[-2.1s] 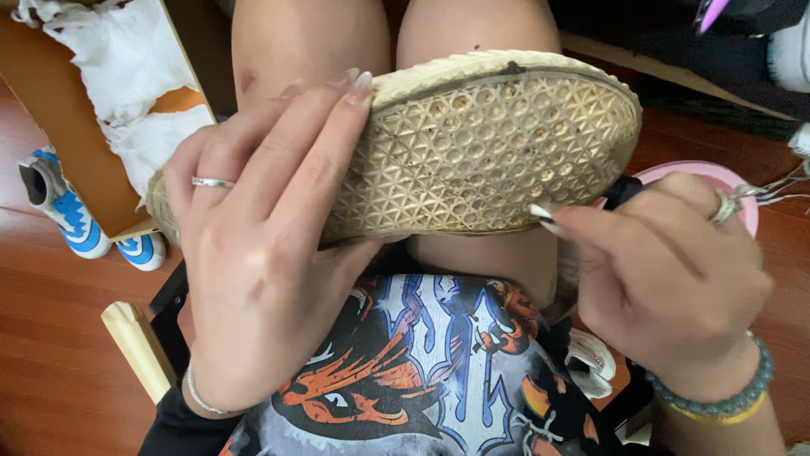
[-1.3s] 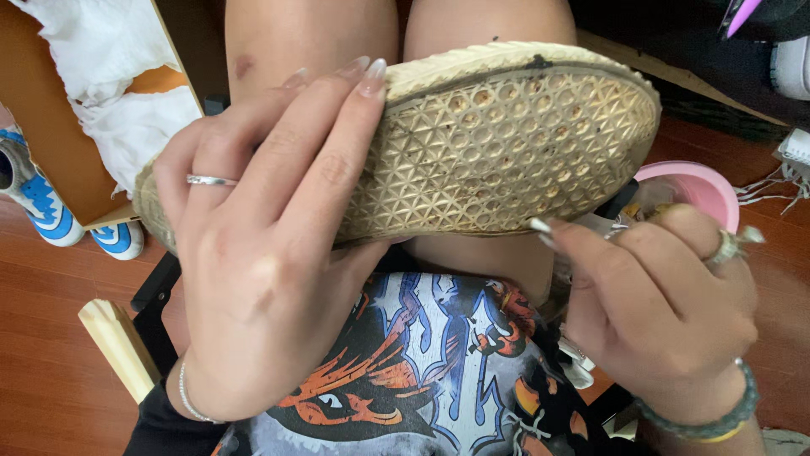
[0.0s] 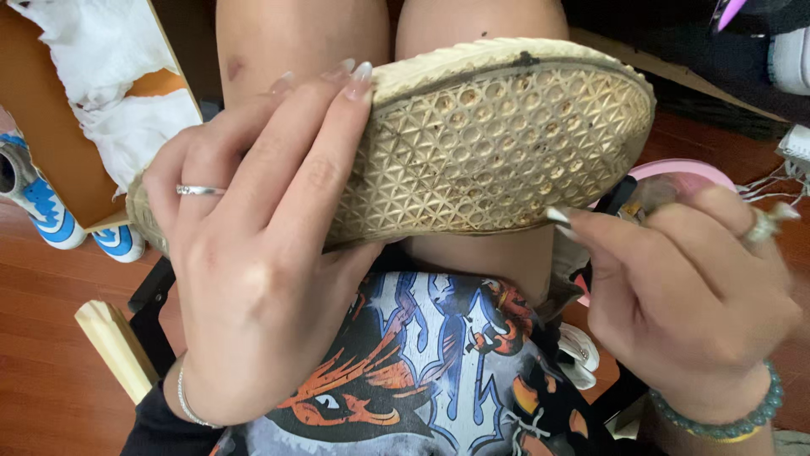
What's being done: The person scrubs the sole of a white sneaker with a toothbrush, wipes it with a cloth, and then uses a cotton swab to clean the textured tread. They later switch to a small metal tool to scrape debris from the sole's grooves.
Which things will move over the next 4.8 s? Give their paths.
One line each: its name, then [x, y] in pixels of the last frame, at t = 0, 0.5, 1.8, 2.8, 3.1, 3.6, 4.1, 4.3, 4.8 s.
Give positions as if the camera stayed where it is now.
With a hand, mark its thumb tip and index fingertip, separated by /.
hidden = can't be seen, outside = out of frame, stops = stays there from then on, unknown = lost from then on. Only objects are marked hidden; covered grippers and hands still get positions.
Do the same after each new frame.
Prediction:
cream sneaker with dirty textured sole: [411, 149] [408, 146] [406, 153] [401, 157] [400, 159] [397, 158] [385, 172] [378, 186] [362, 206]
cotton swab: [558, 215] [523, 216] [535, 201] [549, 194] [555, 190] [557, 213] [549, 232] [631, 232] [514, 331]
left hand: [371, 236]/[355, 84] [372, 239]/[355, 83] [370, 241]/[358, 84] [373, 247]/[359, 90] [374, 239]/[361, 83] [369, 248]/[353, 87] [367, 261]/[351, 97] [369, 269]/[334, 88] [516, 446]/[485, 227]
right hand: [602, 221]/[586, 218] [574, 220]/[557, 214] [572, 212]/[567, 209] [576, 205]/[589, 206] [583, 203]/[582, 205] [575, 216]/[579, 219] [558, 228]/[577, 233] [634, 228]/[640, 246] [557, 336]/[536, 318]

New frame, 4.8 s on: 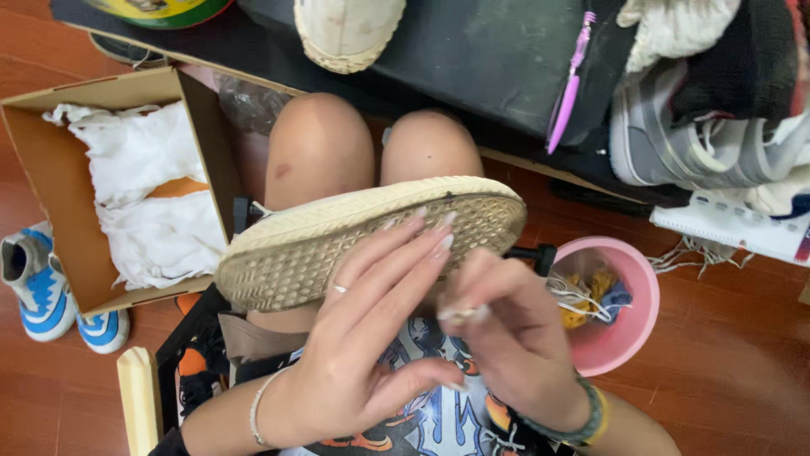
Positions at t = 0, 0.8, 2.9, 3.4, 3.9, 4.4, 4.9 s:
cream sneaker with dirty textured sole: [367, 238] [391, 243] [364, 241] [349, 238] [378, 240] [396, 246] [413, 262]
cotton swab: [458, 313] [616, 229] hidden hidden hidden hidden hidden
left hand: [464, 384]/[430, 244] [361, 299]/[385, 197] [365, 274]/[363, 158] [344, 269]/[346, 152] [370, 270]/[375, 151] [376, 277]/[384, 154] [357, 290]/[382, 188]
right hand: [482, 312]/[471, 304] [608, 235]/[583, 261] unknown

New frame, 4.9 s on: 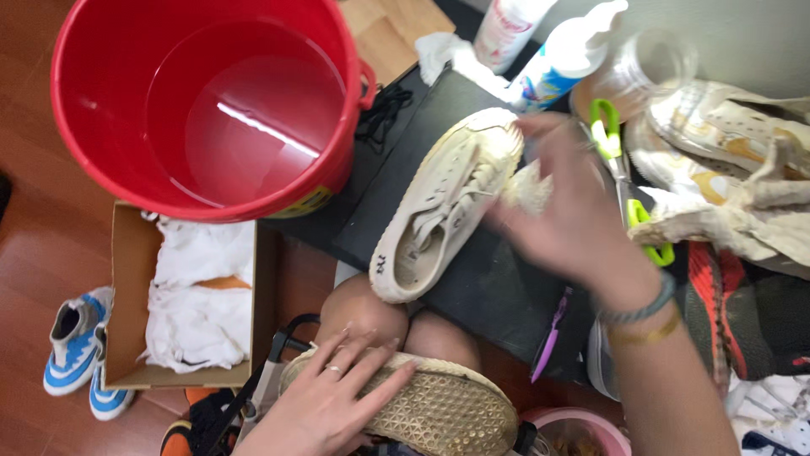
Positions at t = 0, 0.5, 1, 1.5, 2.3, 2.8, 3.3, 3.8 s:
cream sneaker with dirty textured sole: [405, 403] [415, 413] [402, 371] stops
clear tub of cotton swabs: [532, 187] [559, 167] stops
flat black box: [487, 247] [487, 247] [487, 247] [483, 228] [487, 204] stops
green-handled scissors: [623, 181] [623, 181] [623, 181] [623, 181] [623, 181] [623, 181] [615, 141] [638, 138]
left hand: [362, 436]/[404, 364] [352, 429]/[384, 375] [326, 387]/[320, 293] [369, 176]/[377, 173] [394, 158]/[398, 171] [388, 163]/[394, 173] [395, 160]/[401, 172] [395, 160]/[402, 171]
right hand: [483, 222]/[519, 153] [421, 312]/[425, 273] [582, 323]/[584, 329] [576, 311]/[563, 302] [568, 230]/[554, 225] [621, 212]/[618, 205] [663, 159]/[648, 149] [647, 151]/[641, 149]

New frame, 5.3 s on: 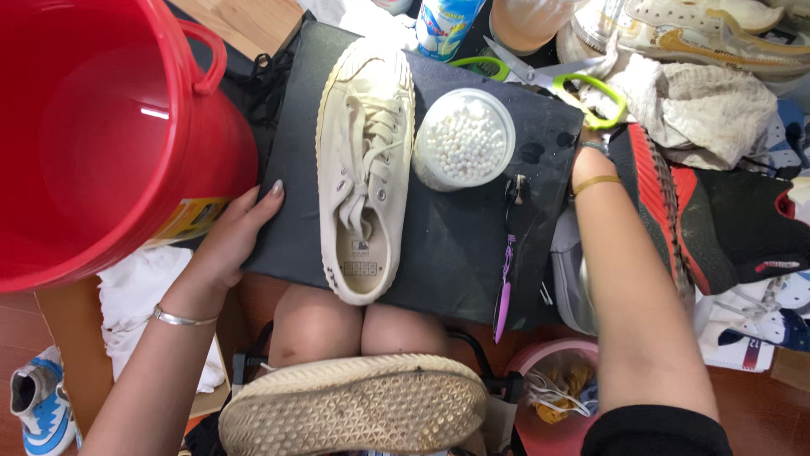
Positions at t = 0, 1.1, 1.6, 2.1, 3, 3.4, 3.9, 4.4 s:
cotton swab: hidden [641, 279] outside outside outside outside outside outside
flat black box: [418, 190] [432, 240] stops
left hand: [278, 188]/[298, 190] [280, 291]/[266, 248] outside outside/[366, 453] outside/[325, 448] outside outside outside
right hand: [554, 130]/[557, 121] [607, 296]/[626, 290] outside outside outside outside outside outside

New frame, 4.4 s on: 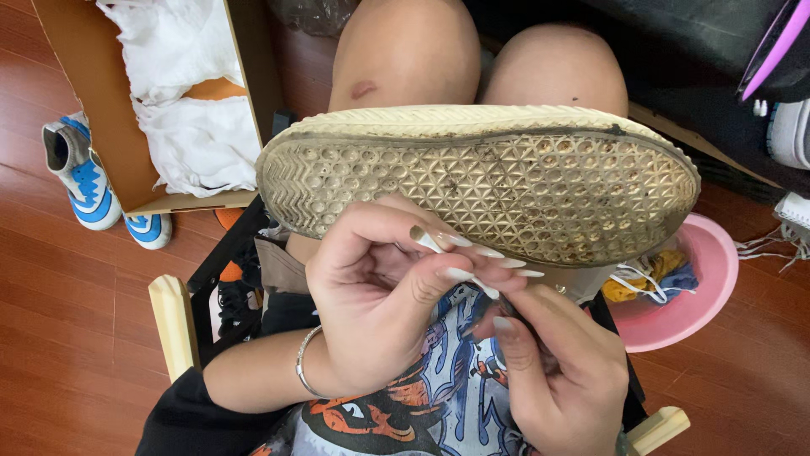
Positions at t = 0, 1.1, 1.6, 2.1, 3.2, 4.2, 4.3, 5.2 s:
cream sneaker with dirty textured sole: [478, 182] [478, 182] [478, 182] [478, 182] [453, 162] stops
cotton swab: [456, 263] [461, 286] [617, 97] hidden hidden hidden hidden hidden
metal tweezers: hidden [525, 319] [635, 310] [668, 295] [621, 242] [610, 227] [609, 230] [595, 232]
small white cotton tuft: hidden hidden [635, 289] [672, 273] [595, 224] [590, 214] [590, 218] [577, 222]
left hand: [453, 260]/[430, 252] [463, 291]/[452, 290] [558, 150]/[569, 136] [794, 75]/outside [407, 224]/[416, 99] [414, 204]/[416, 99] stops
right hand: [500, 313]/[499, 278] [542, 320]/[539, 292] [629, 300]/[611, 287] [662, 290]/[646, 278] [644, 259]/[647, 244] [621, 243]/[633, 227] [622, 245]/[636, 231] [607, 242]/[619, 230]

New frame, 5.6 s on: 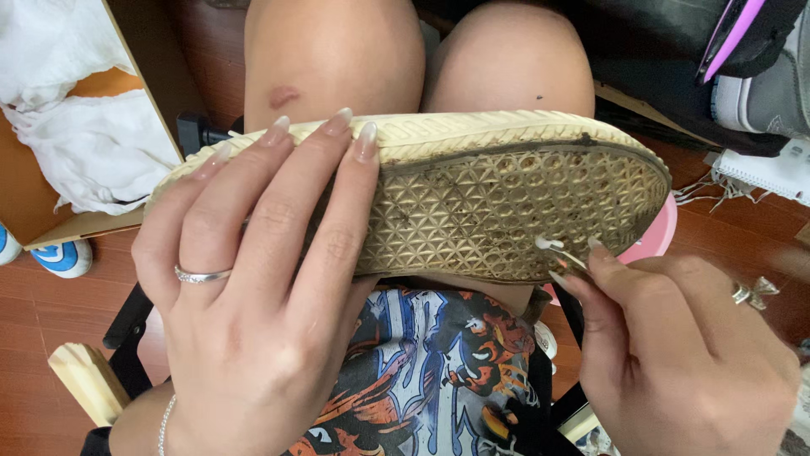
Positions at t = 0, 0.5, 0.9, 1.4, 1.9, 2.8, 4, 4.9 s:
metal tweezers: [571, 260] [582, 260] [584, 267] [568, 250] [559, 253] [566, 245] [633, 338] [636, 331]
left hand: [376, 257]/[363, 137] [367, 245]/[360, 136] [360, 249]/[359, 137] [363, 290]/[351, 145] [366, 258]/[374, 137] [381, 252]/[380, 144] [373, 284]/[376, 157] [378, 279]/[371, 158]
right hand: [580, 279]/[605, 272] [592, 276]/[616, 272] [589, 281]/[608, 269] [611, 298]/[593, 262] [599, 276]/[597, 287] [585, 267]/[594, 259] [620, 326]/[654, 311] [627, 315]/[658, 304]

